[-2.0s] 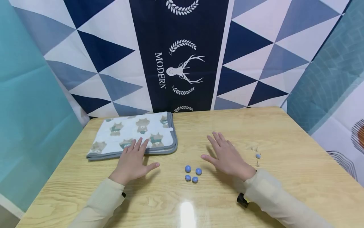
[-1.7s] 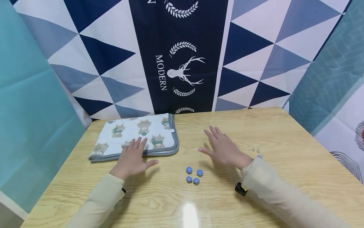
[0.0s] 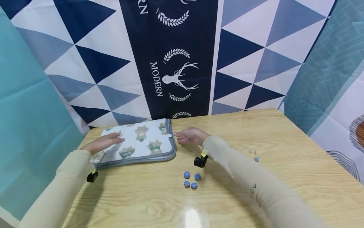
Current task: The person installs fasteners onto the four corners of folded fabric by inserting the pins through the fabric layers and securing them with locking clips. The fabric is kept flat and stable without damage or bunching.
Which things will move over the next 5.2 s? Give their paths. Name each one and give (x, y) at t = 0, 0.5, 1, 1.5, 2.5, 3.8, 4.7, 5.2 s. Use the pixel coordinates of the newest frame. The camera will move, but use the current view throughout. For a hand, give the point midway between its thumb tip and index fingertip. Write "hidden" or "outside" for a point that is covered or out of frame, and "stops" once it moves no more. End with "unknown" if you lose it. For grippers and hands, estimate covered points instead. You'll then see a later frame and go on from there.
folded bear-print fabric with gray trim: (135, 142) (135, 142) (134, 142) (134, 143) (136, 142) (160, 141) (171, 139) (178, 138)
left hand: (129, 137) (110, 135) (102, 144) (100, 152) (102, 160) (126, 159) (138, 154) (146, 152)
right hand: (182, 135) (180, 133) (177, 132) (174, 136) (179, 141) (205, 141) (218, 141) (226, 141)

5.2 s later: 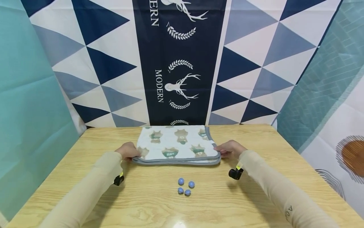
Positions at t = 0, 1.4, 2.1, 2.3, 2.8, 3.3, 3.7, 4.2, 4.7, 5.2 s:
folded bear-print fabric with gray trim: (176, 144) (186, 144) stops
small clear-headed fastener pin: hidden hidden hidden hidden hidden hidden (240, 161) (236, 143) (221, 143) (218, 141)
left hand: (143, 155) (153, 155) (152, 153) (155, 150) (199, 141) (227, 153) (229, 157) (223, 143) (218, 136) (219, 137)
right hand: (221, 150) (232, 150) (231, 148) (234, 146) (243, 153) (249, 161) (247, 161) (243, 145) (228, 144) (225, 143)

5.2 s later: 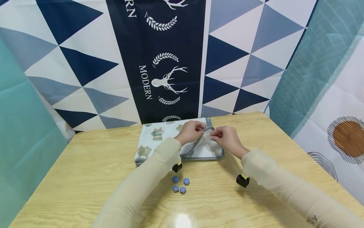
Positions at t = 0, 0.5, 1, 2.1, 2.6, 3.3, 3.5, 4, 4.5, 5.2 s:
round blue locking clip: (187, 181) (187, 181) (187, 181) (187, 180) (191, 172) (198, 134) (199, 132) stops
left hand: (211, 131) (211, 132) (211, 133) (194, 182) (198, 172) (205, 134) (205, 132) stops

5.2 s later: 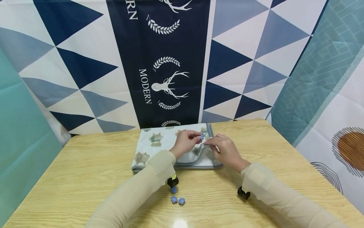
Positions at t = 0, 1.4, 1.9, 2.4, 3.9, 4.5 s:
left hand: (208, 136) (209, 141) (208, 137) (211, 143) (173, 125) (206, 142)
right hand: (213, 144) (214, 144) (215, 144) (216, 142) (242, 150) (247, 163)

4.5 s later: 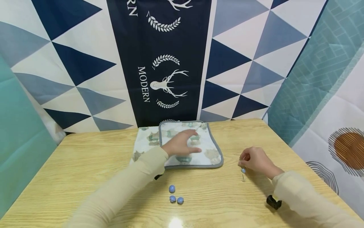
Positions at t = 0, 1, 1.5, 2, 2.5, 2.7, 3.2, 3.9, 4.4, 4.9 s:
small clear-headed fastener pin: (240, 164) (238, 165) (229, 156) (221, 149) (210, 145) (208, 144) hidden hidden hidden hidden
left hand: (205, 142) (217, 167) (215, 158) (212, 140) (209, 135) (210, 136) (211, 139) (211, 141) (201, 152) (181, 188)
right hand: (246, 162) (242, 164) (236, 157) (228, 150) (217, 145) stops

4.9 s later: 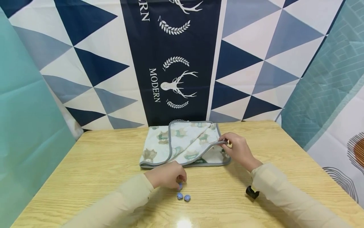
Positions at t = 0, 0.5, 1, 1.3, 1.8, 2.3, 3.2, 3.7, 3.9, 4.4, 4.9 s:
round blue locking clip: (180, 186) (190, 169) (199, 140) (205, 138) (211, 139) (209, 138) (210, 141) (210, 141) (211, 141) (210, 142) (212, 144)
left hand: (189, 186) (198, 170) (205, 139) (211, 137) (217, 138) (216, 138) (216, 139) (217, 140) (217, 140) (217, 140) (219, 143)

